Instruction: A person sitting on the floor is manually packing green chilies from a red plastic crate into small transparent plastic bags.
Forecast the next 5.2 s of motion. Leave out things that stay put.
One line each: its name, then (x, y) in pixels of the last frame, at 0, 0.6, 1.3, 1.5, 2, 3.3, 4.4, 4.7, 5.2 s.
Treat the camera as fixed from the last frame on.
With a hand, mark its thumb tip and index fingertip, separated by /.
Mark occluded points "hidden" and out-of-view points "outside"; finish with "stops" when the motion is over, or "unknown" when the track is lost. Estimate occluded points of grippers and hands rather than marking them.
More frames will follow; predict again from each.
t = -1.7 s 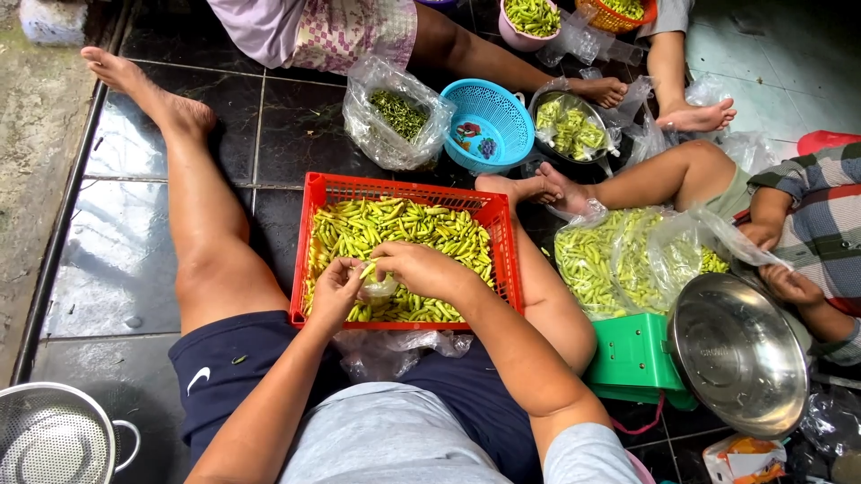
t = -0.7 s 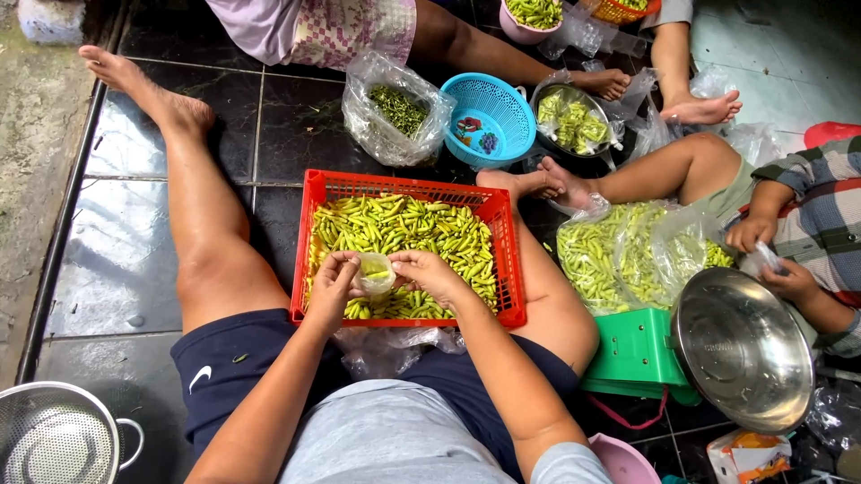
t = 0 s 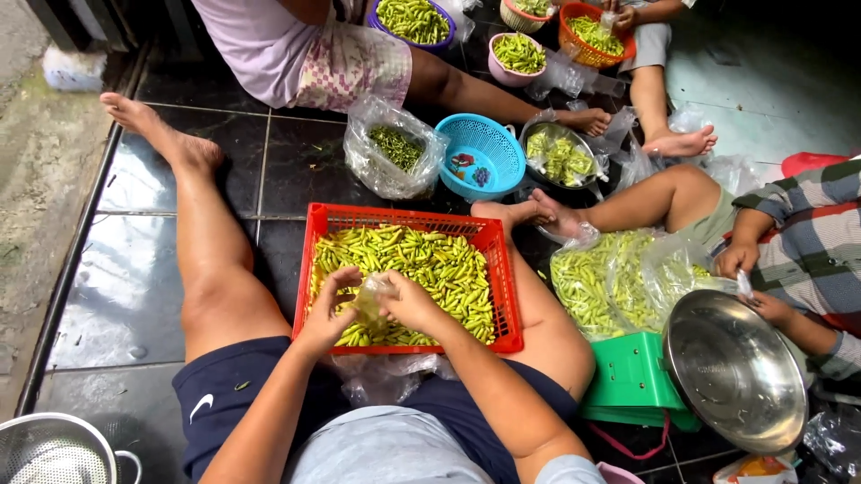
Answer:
small transparent plastic bag: (374, 298) (396, 281) (414, 259) (425, 268) (444, 281) (421, 335) (412, 350) (408, 345) (412, 355)
left hand: (366, 308)/(359, 268) (384, 322)/(371, 297) (389, 324)/(374, 291) (400, 333)/(387, 286) (399, 312)/(414, 331) (398, 375)/(415, 351) (395, 361)/(393, 303) (398, 354)/(404, 322) (393, 345)/(398, 309)
right hand: (377, 297)/(374, 277) (441, 253)/(451, 221) (536, 233)/(544, 200) (398, 311)/(401, 290) (418, 260)/(420, 263) (392, 330)/(394, 335) (409, 350)/(419, 301) (401, 338)/(407, 328) (401, 342)/(412, 342)

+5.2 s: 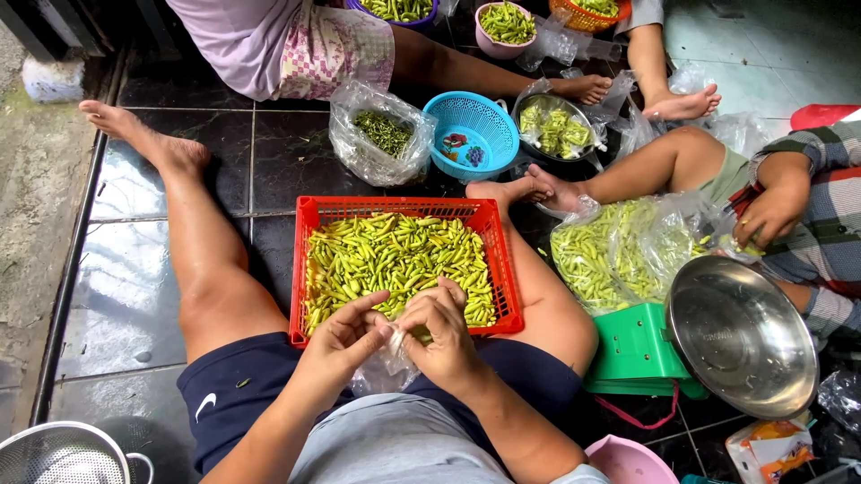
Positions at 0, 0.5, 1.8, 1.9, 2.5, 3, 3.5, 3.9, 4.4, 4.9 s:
small transparent plastic bag: (394, 343) (393, 348) (458, 121) stops
small transparent plastic bag: hidden hidden (395, 322) (394, 314) (398, 305) (441, 299) (424, 323) (397, 328) (393, 336) (401, 332)
left hand: (384, 334)/(388, 296) (382, 341)/(373, 306) (352, 301)/(358, 306) (348, 294)/(356, 298) (411, 336)/(396, 303) (385, 340)/(390, 333) (385, 332)/(391, 338) (386, 337)/(384, 337) (384, 334)/(377, 328) (389, 345)/(380, 320)
right hand: (392, 329)/(401, 329) (404, 370)/(386, 328) (438, 291)/(405, 304) (461, 283)/(415, 296) (399, 332)/(404, 324) (409, 330)/(416, 321) (410, 351)/(415, 327) (414, 338)/(414, 339) (389, 353)/(398, 334) (417, 339)/(420, 310)

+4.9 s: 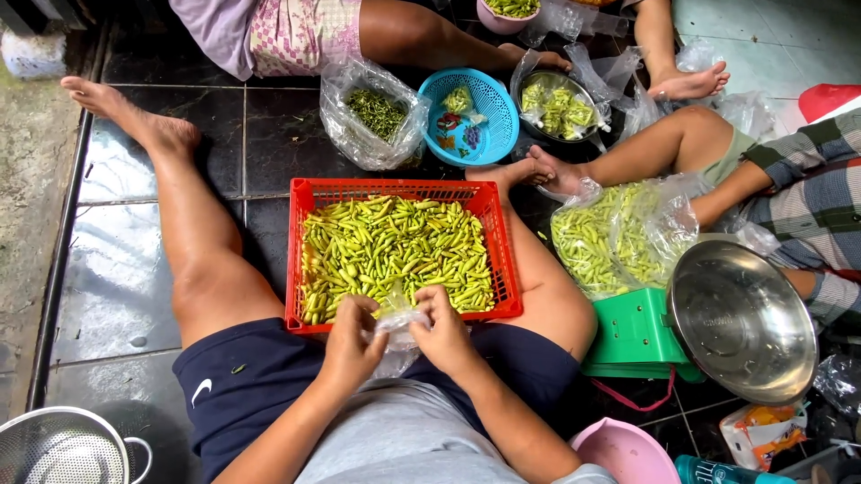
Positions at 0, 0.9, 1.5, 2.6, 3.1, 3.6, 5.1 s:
small transparent plastic bag: (397, 320) (391, 319) (354, 270) (359, 273) (360, 273) (357, 274) (352, 269)
left hand: (385, 333)/(376, 308) (394, 332)/(389, 303) (372, 282)/(346, 247) (376, 290)/(355, 252) (378, 291)/(358, 252) (377, 286)/(356, 250) (372, 276)/(341, 245)
right hand: (413, 327)/(417, 298) (399, 322)/(399, 311) (395, 286)/(396, 257) (397, 309)/(386, 288) (410, 267)/(395, 251) (373, 268)/(353, 264) (419, 278)/(433, 254)

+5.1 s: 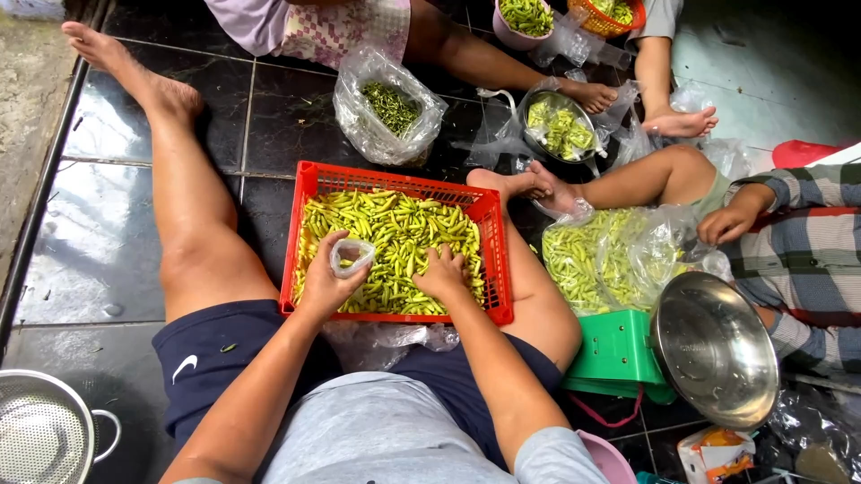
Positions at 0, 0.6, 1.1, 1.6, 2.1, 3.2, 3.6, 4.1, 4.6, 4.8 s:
left hand: (370, 267)/(343, 231) (372, 269)/(348, 232) (378, 278)/(359, 238) (373, 281)/(353, 232) (372, 276)/(352, 232) (375, 282)/(356, 233) (363, 268)/(360, 252) (351, 257)/(352, 251) (343, 251)/(345, 248) (338, 250)/(343, 247)
right hand: (413, 274)/(428, 253) (391, 293)/(399, 274) (402, 257)/(403, 236) (383, 259)/(366, 255) (365, 263)/(357, 254) (363, 268)/(359, 255) (379, 288)/(388, 254) (388, 295)/(382, 280) (367, 262)/(362, 260) (356, 257)/(352, 250)

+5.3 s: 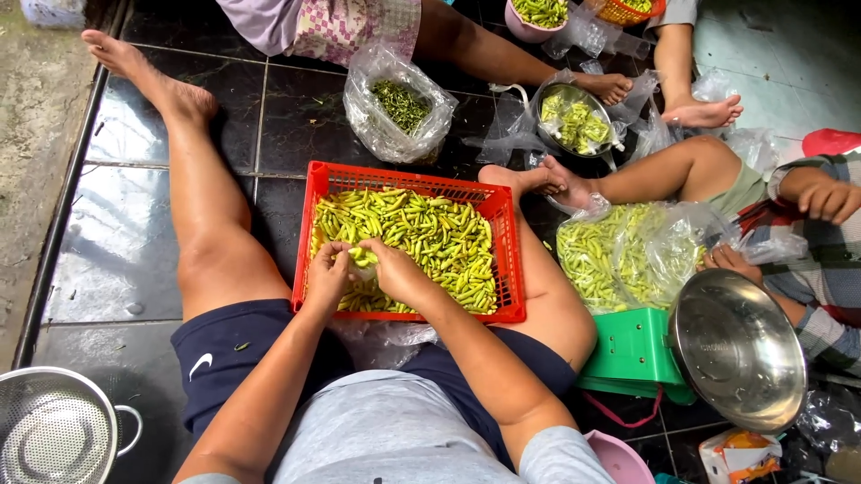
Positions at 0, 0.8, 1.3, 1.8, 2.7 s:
small transparent plastic bag: (361, 266) (363, 268) (372, 266) (370, 265) (379, 263)
left hand: (345, 253)/(351, 249) (356, 256)/(359, 251) (370, 259)/(366, 253) (367, 267)/(364, 251) (370, 252)/(358, 228)
right hand: (382, 267)/(361, 244) (365, 260)/(360, 256) (379, 255)/(382, 241) (385, 270)/(384, 256) (403, 255)/(403, 232)

